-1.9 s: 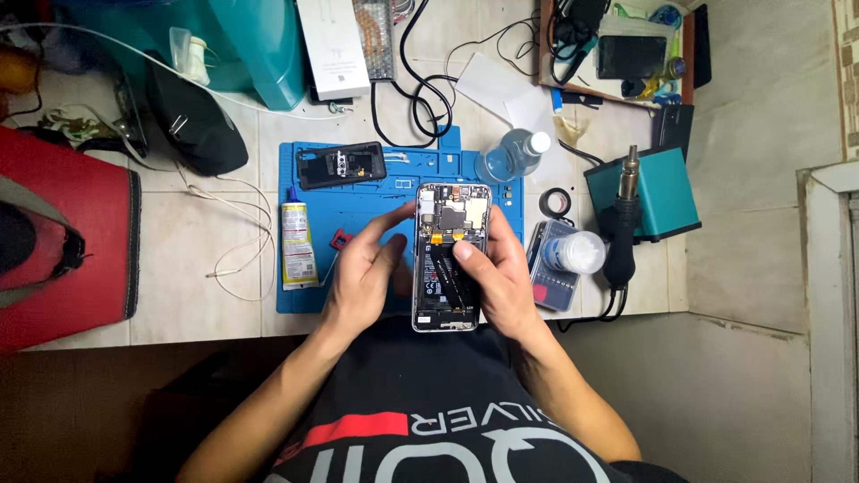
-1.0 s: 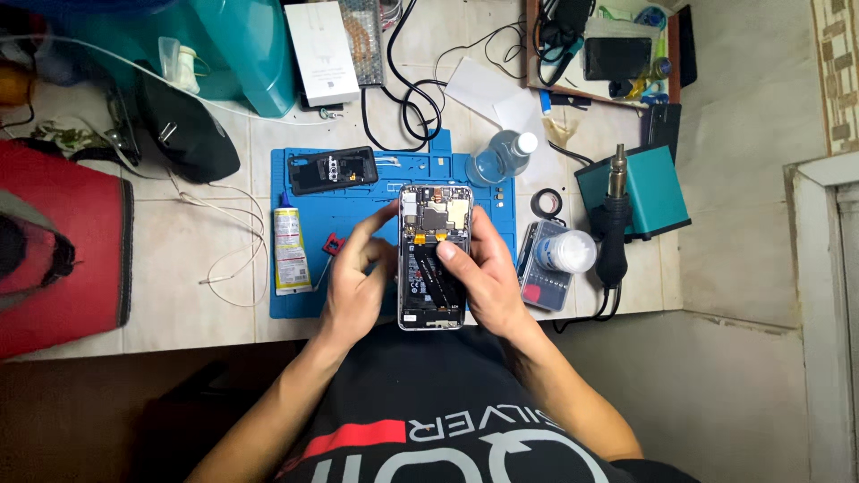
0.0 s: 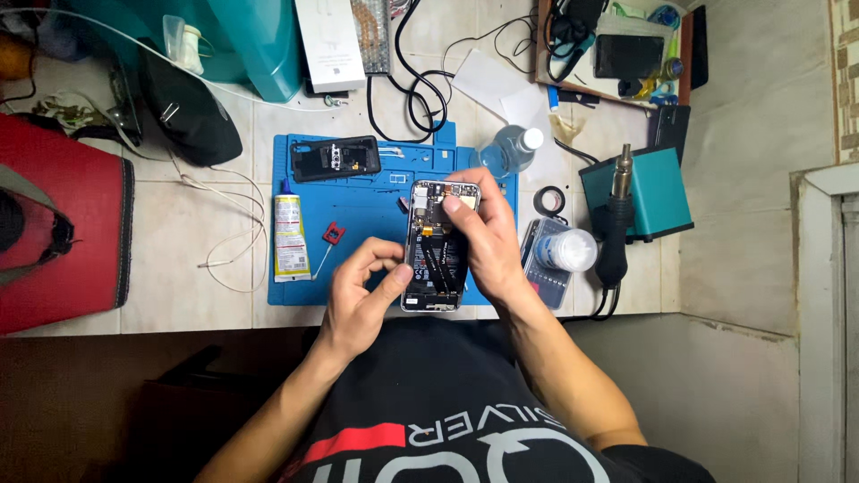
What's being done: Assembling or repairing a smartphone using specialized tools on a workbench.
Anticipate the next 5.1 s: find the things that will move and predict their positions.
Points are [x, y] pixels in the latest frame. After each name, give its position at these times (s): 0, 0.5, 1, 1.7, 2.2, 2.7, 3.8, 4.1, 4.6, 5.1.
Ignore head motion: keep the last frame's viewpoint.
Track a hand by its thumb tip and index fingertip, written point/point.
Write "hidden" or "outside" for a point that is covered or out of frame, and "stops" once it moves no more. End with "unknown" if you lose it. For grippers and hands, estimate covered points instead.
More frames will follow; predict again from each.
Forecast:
opened smartphone with exposed battery and board: [439, 246] [434, 251] [434, 252] [425, 248] [428, 251] [423, 248] [421, 246] [412, 233] [468, 229] [445, 225]
left hand: [405, 268]/[407, 258] [404, 273]/[405, 263] [408, 274]/[405, 263] [392, 268]/[396, 261] [389, 271]/[394, 266] [389, 266]/[392, 261] [390, 262]/[394, 257] [382, 252]/[388, 242] [367, 277]/[382, 261] [393, 236]/[407, 216]
right hand: [452, 197]/[446, 185] [445, 200]/[443, 193] [448, 196]/[444, 199] [459, 196]/[425, 190] [474, 207]/[442, 184] [468, 202]/[439, 194] [452, 198]/[438, 207] [437, 207]/[419, 190] [485, 213]/[480, 199] [461, 227]/[469, 197]

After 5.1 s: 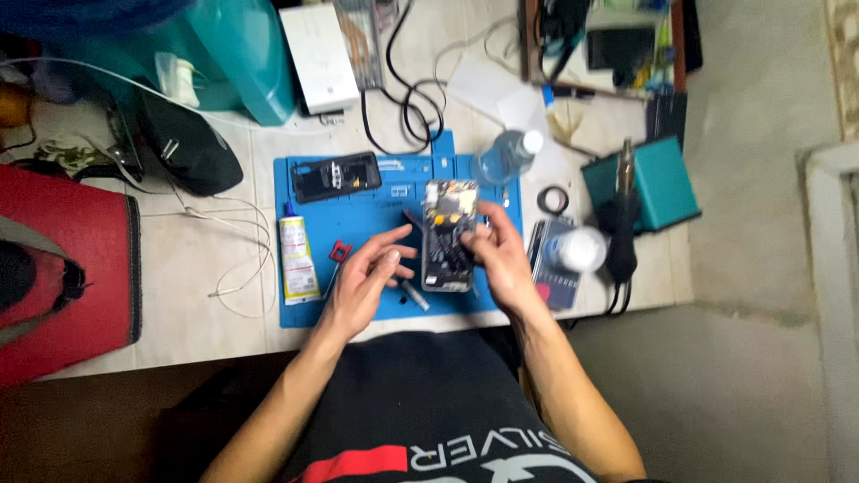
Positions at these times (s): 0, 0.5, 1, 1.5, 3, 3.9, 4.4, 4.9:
opened smartphone with exposed battery and board: [450, 236] [448, 237] [442, 245] [429, 244] [409, 251] [411, 261] stops
left hand: [398, 252]/[411, 231] [415, 251]/[412, 220] [403, 256]/[401, 219] [389, 257]/[389, 223] [393, 234]/[378, 226] [405, 249]/[390, 233] [396, 251]/[387, 231] [396, 254]/[385, 235]
right hand: [465, 237]/[471, 205] [462, 236]/[457, 195] [459, 243]/[459, 199] [446, 245]/[444, 199] [421, 250]/[422, 214] [419, 253]/[424, 228] stops

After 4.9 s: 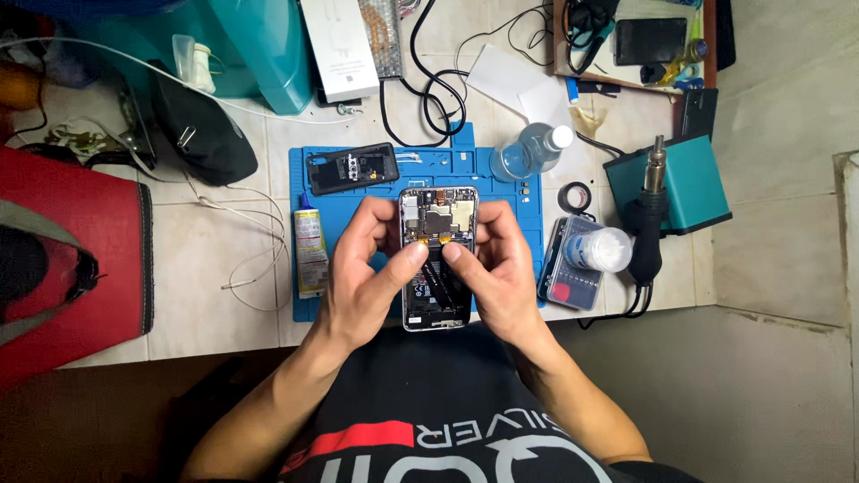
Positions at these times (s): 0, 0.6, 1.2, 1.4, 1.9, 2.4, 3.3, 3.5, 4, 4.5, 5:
opened smartphone with exposed battery and board: [438, 258] [440, 257] [428, 254] [422, 259] [406, 217] [381, 235] [414, 237] [435, 235] [448, 240] stops
black tweezers: hidden hidden hidden hidden hidden hidden hidden [465, 270] [478, 263] [490, 276] [524, 230]
left hand: [427, 251]/[412, 231] [407, 241]/[416, 231] [421, 243]/[413, 225] [429, 243]/[419, 225] [391, 215]/[387, 203] [368, 231]/[363, 222] [401, 229]/[398, 219] [424, 226]/[422, 217] [438, 229]/[434, 221] stops
right hand: [445, 245]/[456, 223] [446, 241]/[457, 220] [431, 247]/[447, 223] [433, 255]/[441, 228] [467, 223]/[457, 183] [462, 259]/[477, 267] [473, 282]/[475, 269] [466, 283]/[475, 274] [481, 285]/[490, 285] [502, 284]/[502, 285] [530, 240]/[523, 245]

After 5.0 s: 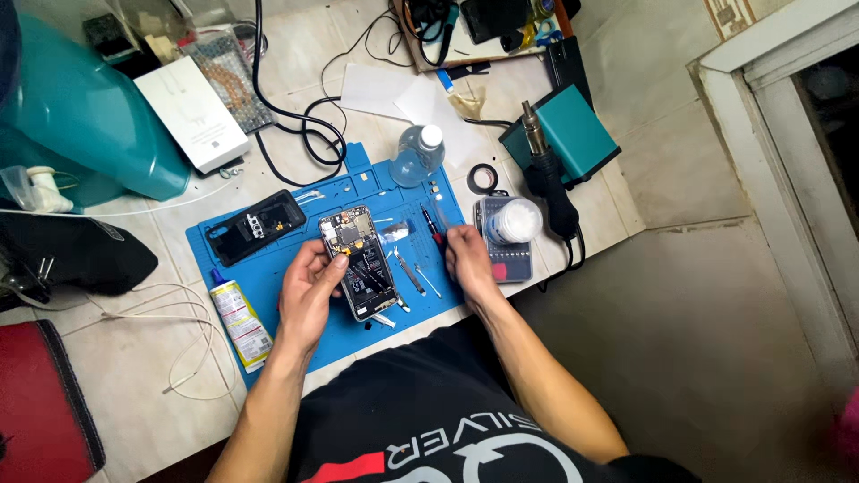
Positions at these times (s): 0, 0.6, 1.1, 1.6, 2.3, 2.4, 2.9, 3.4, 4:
black tweezers: [442, 223] [444, 200] [443, 202] [442, 203] [440, 202] stops
right hand: [451, 231]/[447, 237] [454, 215]/[454, 213] [453, 214]/[453, 210] [452, 215]/[451, 211] [448, 214]/[448, 210] stops

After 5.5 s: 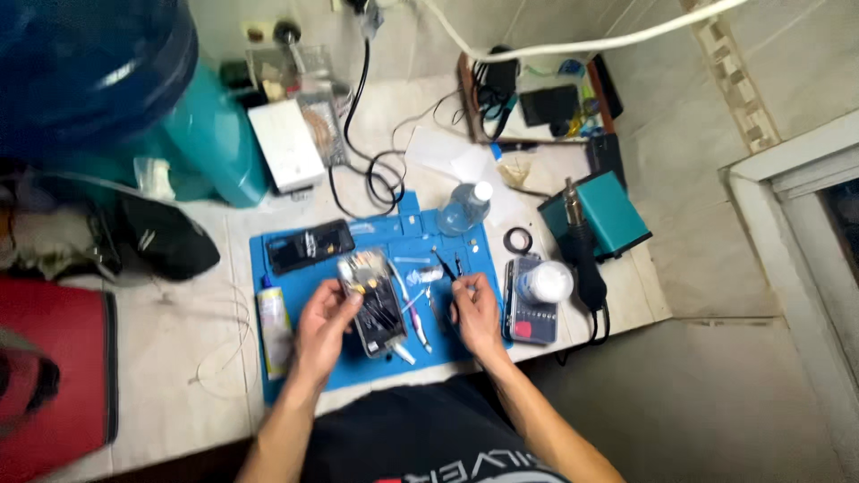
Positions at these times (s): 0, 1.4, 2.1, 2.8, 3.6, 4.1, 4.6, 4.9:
opened smartphone with exposed battery and board: [373, 303] [322, 277] [384, 292] [419, 269] [419, 273] [409, 283] [406, 288] [405, 290]
black tweezers: [447, 267] [400, 282] [391, 282] [427, 260] [427, 261] [414, 267] [411, 273] [410, 275]
small white syringe: [403, 353] [403, 353] [403, 353] [400, 349] [368, 336] hidden hidden hidden
left hand: [357, 294]/[354, 286] [307, 281]/[301, 276] [373, 291]/[368, 283] [398, 348]/[403, 338] [365, 339]/[367, 340] [364, 347]/[361, 345] [385, 354]/[377, 349] [369, 345]/[361, 343]
right hand: [457, 283]/[454, 284] [411, 287]/[407, 290] [403, 295]/[396, 297] [434, 272]/[429, 272] [434, 274]/[428, 275] [423, 280]/[417, 282] [422, 284]/[416, 286] [419, 287]/[414, 289]

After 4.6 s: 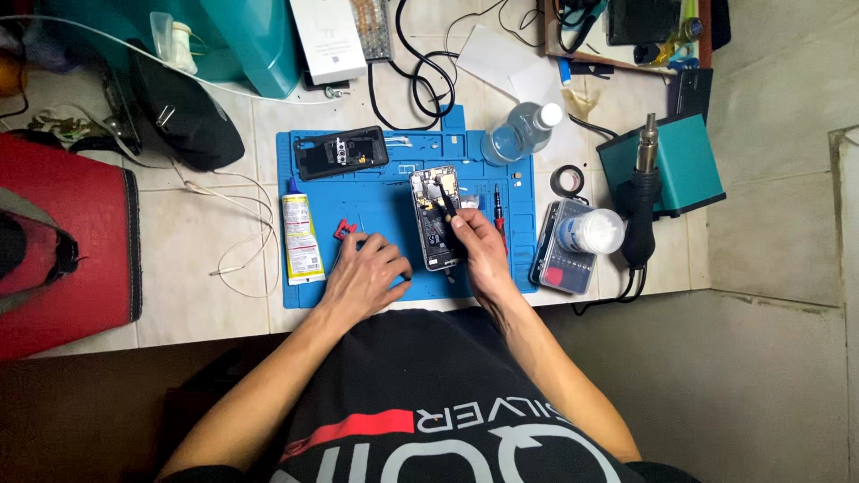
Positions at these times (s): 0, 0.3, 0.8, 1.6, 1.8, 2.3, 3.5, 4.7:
opened smartphone with exposed battery and board: [439, 219] [437, 220] [440, 223] [439, 223] [436, 222] [416, 231] [395, 228] [399, 221]
black tweezers: [447, 203] [445, 204] [447, 207] [447, 206] [445, 206] [423, 218] [439, 237] [442, 239]
left hand: [406, 282]/[400, 276] [391, 270]/[384, 267] [372, 255]/[375, 248] [372, 248]/[380, 233] [366, 226]/[372, 215] [388, 228]/[388, 208] [371, 225]/[369, 205] [373, 221]/[370, 201]
right hand: [457, 217]/[450, 218] [454, 219]/[447, 221] [454, 222]/[448, 222] [455, 223]/[448, 222] [451, 222]/[443, 222] [432, 232]/[425, 233] [449, 250]/[452, 242] [444, 247]/[449, 243]

